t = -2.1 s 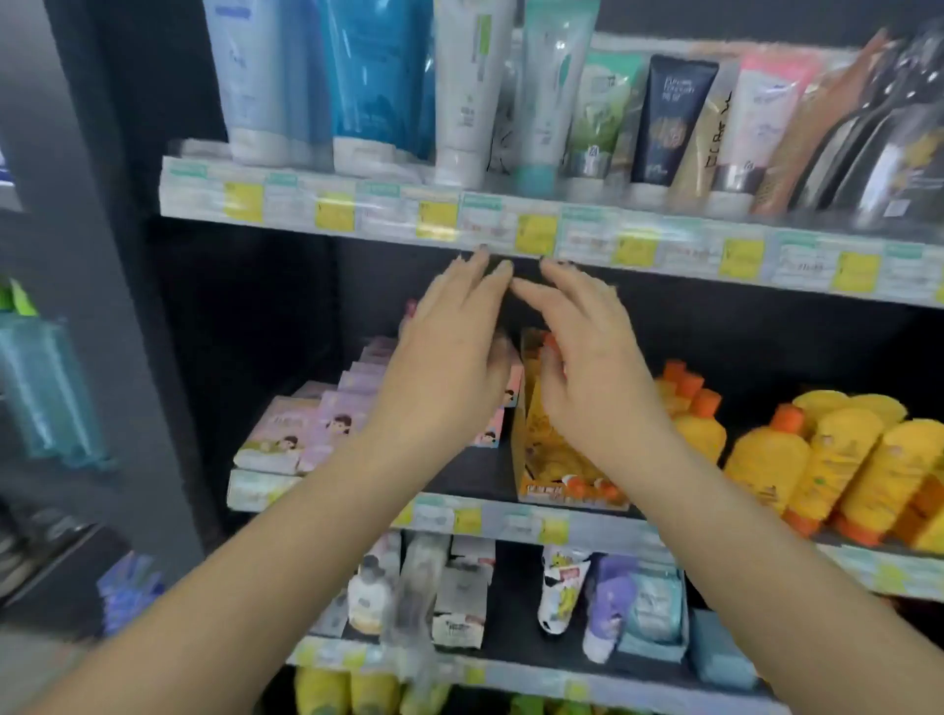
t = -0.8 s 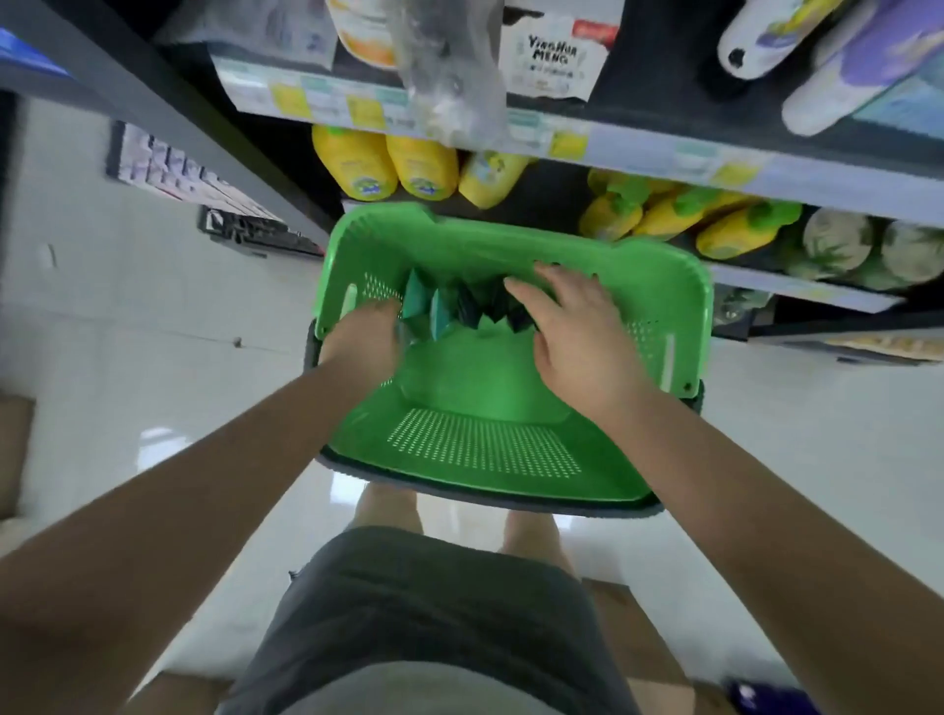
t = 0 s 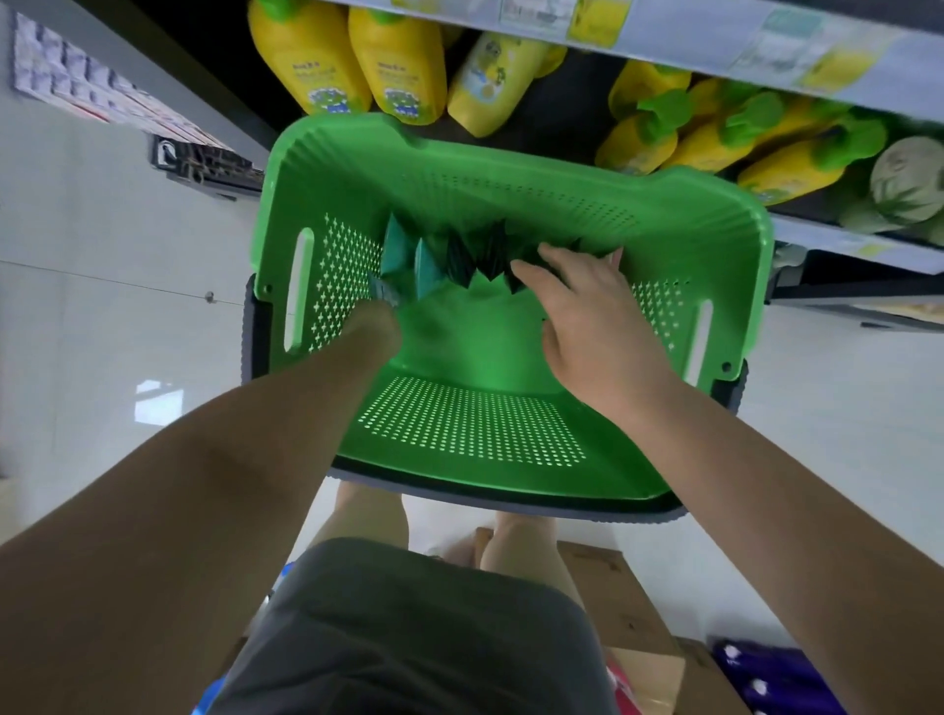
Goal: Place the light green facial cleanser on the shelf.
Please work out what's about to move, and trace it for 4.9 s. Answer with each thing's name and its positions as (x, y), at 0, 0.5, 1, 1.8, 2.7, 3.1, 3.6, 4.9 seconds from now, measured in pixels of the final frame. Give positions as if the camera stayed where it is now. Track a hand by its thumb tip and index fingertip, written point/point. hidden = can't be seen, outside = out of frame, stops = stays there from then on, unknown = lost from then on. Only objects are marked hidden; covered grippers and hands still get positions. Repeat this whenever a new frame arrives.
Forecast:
white and mint cleanser tube: (383, 292) (397, 329) (414, 341) hidden hidden hidden hidden hidden
left hand: (377, 330)/(371, 324) (401, 323)/(384, 330) (416, 303)/(411, 324) unknown
right hand: (557, 318)/(518, 248) (567, 334)/(531, 269) (561, 345)/(526, 273) unknown

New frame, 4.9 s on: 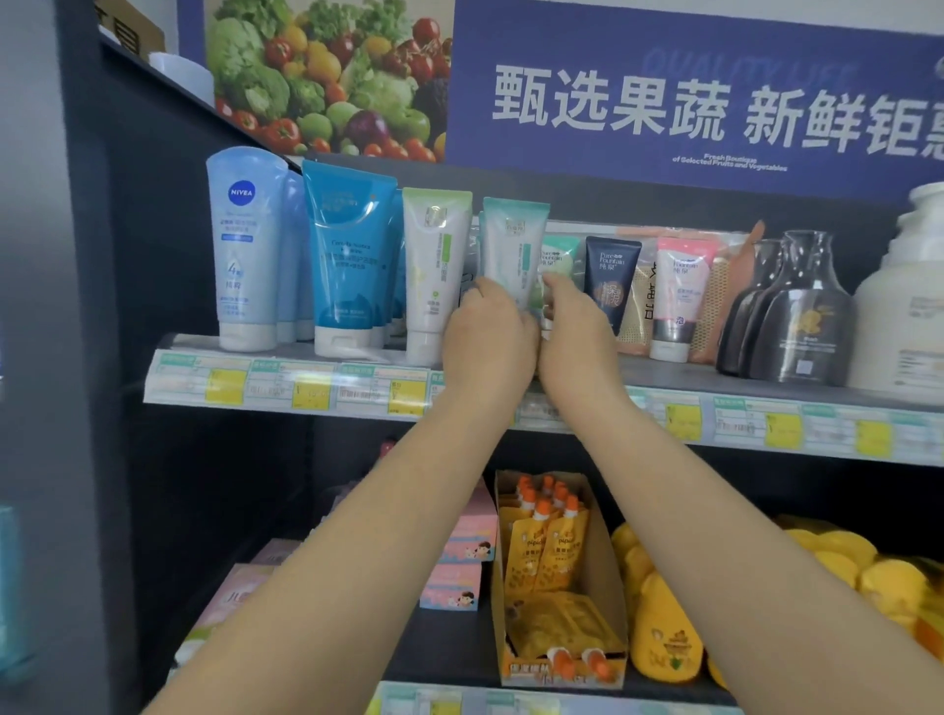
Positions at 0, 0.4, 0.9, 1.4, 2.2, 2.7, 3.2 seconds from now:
left hand: (521, 301)/(491, 287) (520, 402)/(512, 334) (450, 711)/(453, 610) outside outside unknown
right hand: (534, 308)/(526, 276) (510, 412)/(515, 353) (485, 708)/(463, 629) outside outside outside outside

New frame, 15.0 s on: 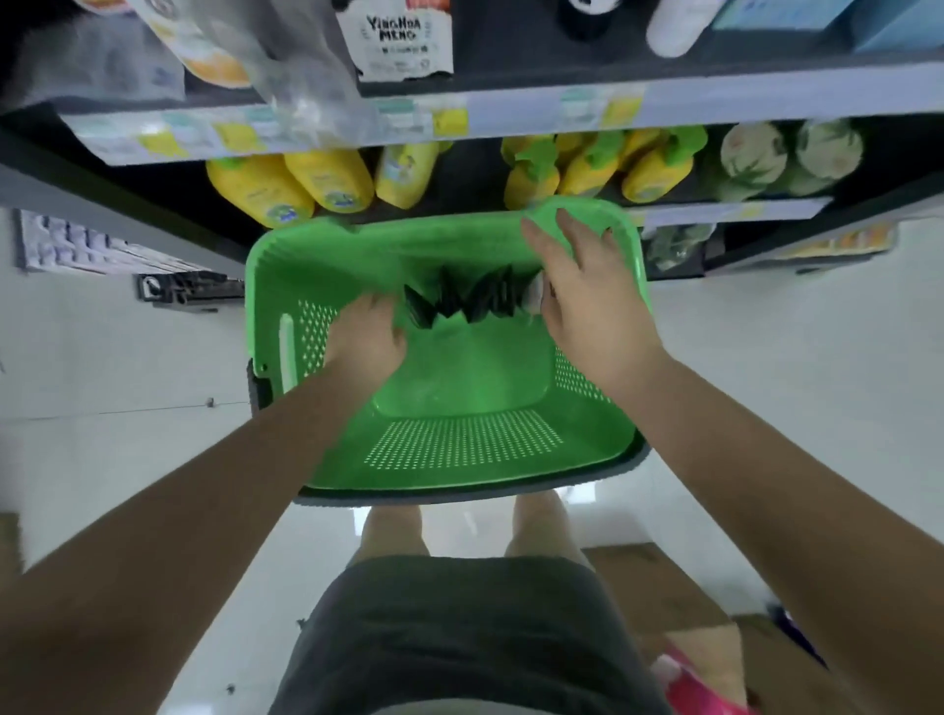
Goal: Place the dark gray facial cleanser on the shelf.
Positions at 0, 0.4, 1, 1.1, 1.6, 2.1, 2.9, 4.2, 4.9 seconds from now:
dark gray cleanser tube: (419, 307) (423, 312) (429, 318) (430, 318) (426, 229) hidden hidden hidden hidden
right hand: (563, 294)/(534, 223) (553, 326)/(527, 265) (560, 334)/(541, 275) (562, 332)/(544, 271) (475, 331)/(479, 171) unknown

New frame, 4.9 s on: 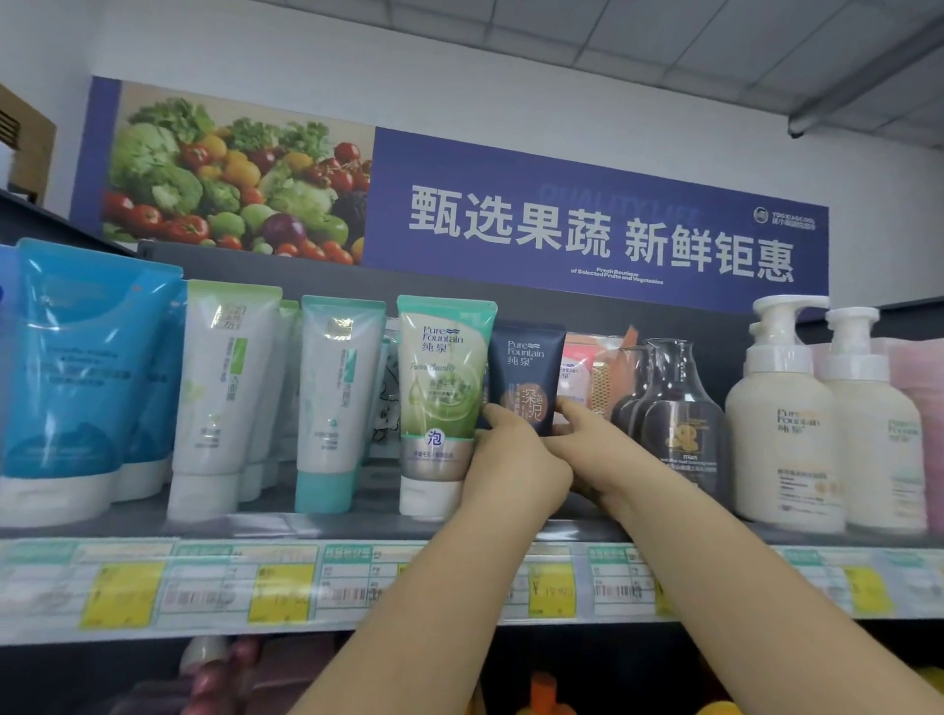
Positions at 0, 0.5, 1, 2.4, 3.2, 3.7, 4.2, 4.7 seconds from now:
dark gray cleanser tube: (524, 386) (527, 385) (535, 364) hidden hidden hidden hidden (541, 573)
left hand: (536, 464)/(485, 410) (541, 459)/(483, 376) (560, 428)/(514, 354) unknown
right hand: (519, 451)/(519, 412) (517, 450)/(526, 406) (541, 384)/(576, 347) outside unknown

